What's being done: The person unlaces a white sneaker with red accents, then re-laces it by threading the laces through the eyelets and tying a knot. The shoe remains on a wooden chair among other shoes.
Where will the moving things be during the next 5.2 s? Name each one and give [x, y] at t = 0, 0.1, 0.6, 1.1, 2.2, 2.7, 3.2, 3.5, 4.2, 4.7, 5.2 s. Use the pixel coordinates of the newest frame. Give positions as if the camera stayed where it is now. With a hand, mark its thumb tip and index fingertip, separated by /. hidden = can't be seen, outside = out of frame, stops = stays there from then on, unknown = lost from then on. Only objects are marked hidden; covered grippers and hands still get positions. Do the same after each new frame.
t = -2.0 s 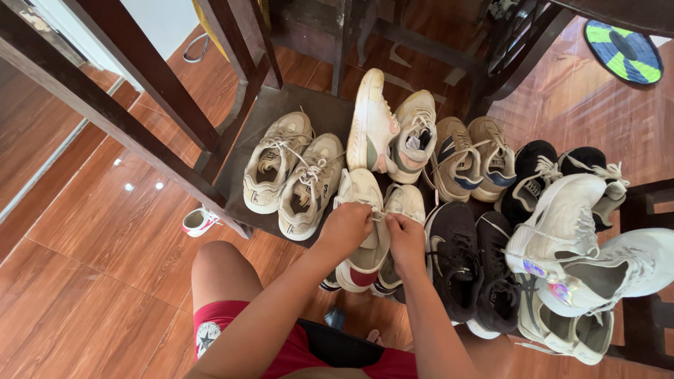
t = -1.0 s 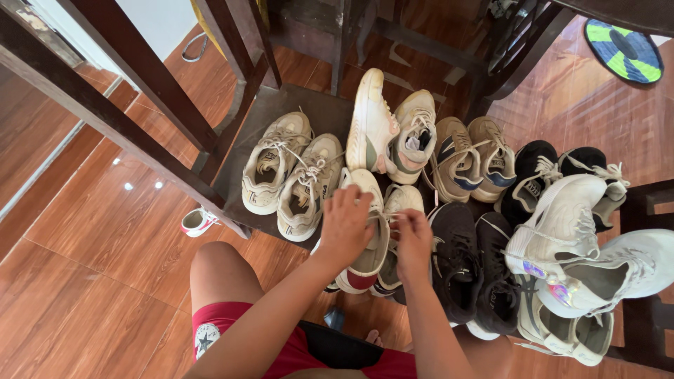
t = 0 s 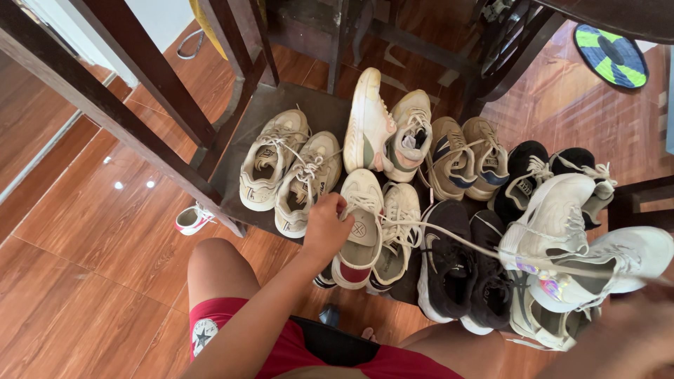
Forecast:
white shoelace: [432, 227] [426, 236] [354, 209] [352, 206] [306, 236] [355, 209] [296, 177] [341, 210] [371, 211] [373, 212] [376, 213]
left hand: [350, 216]/[343, 205] [349, 212]/[344, 205] [346, 209]/[346, 208] [339, 203]/[339, 202] [236, 269]/[244, 269] [336, 216]/[339, 195] [191, 139]/[189, 120] [322, 186]/[339, 185] [367, 225]/[363, 225] [368, 227]/[366, 225] [371, 224]/[369, 223]
right hand: [666, 267]/outside [592, 228]/[610, 216] [357, 214]/[358, 211] [362, 221]/[371, 198] [383, 226]/[412, 201] [380, 228]/[390, 213] [378, 227]/[382, 219] [379, 225]/[380, 218] [378, 225]/[380, 217] [378, 225]/[380, 216] [387, 222]/[381, 217]

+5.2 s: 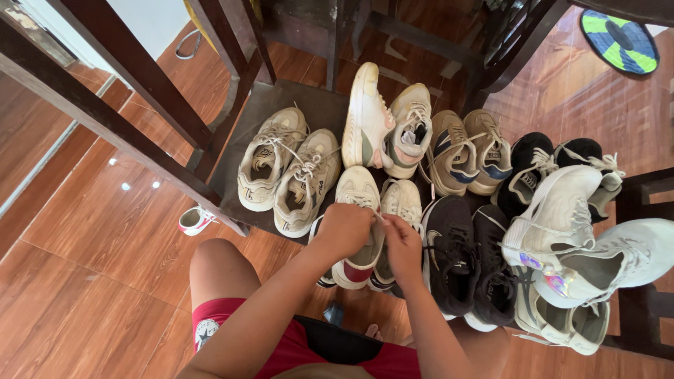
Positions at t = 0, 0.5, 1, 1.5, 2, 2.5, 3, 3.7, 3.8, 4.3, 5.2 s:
white shoelace: [374, 213] [382, 213] [425, 221] [463, 237] [380, 214] [358, 211] [360, 210] [287, 203] [281, 205] [349, 219] [338, 212]
left hand: [369, 224]/[367, 222] [377, 226]/[373, 219] [350, 231]/[338, 208] [351, 233]/[341, 216] [349, 224]/[348, 218] [350, 224]/[349, 211] [352, 216]/[351, 215] [159, 182]/[164, 186] [145, 185]/[148, 188] [318, 214]/[326, 208] [317, 163]/[332, 158]
right hand: [385, 221]/[379, 216] [397, 215]/[391, 215] [542, 237]/[538, 233] outside/[668, 278] [406, 218]/[405, 204] [361, 220]/[362, 217] [360, 222]/[361, 219] [386, 234]/[422, 202] [386, 235]/[421, 202] [384, 237]/[408, 207] [381, 232]/[384, 226]

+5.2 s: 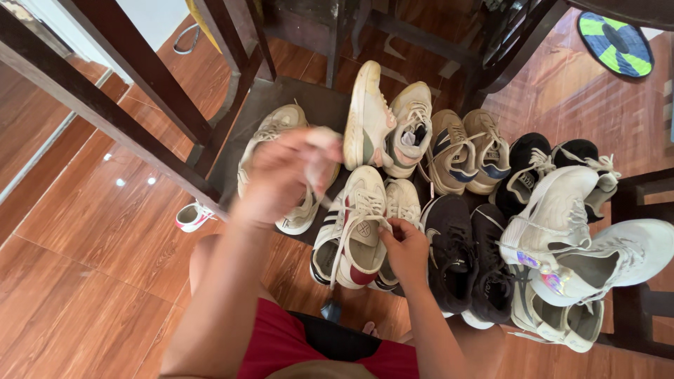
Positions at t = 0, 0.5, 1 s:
white shoelace: [342, 207] [382, 211] [388, 215]
left hand: [322, 158]/[337, 154] [381, 224]/[390, 207] [376, 208]/[389, 195]
right hand: [382, 230]/[384, 223] [389, 230]/[391, 220] [419, 207]/[412, 206]

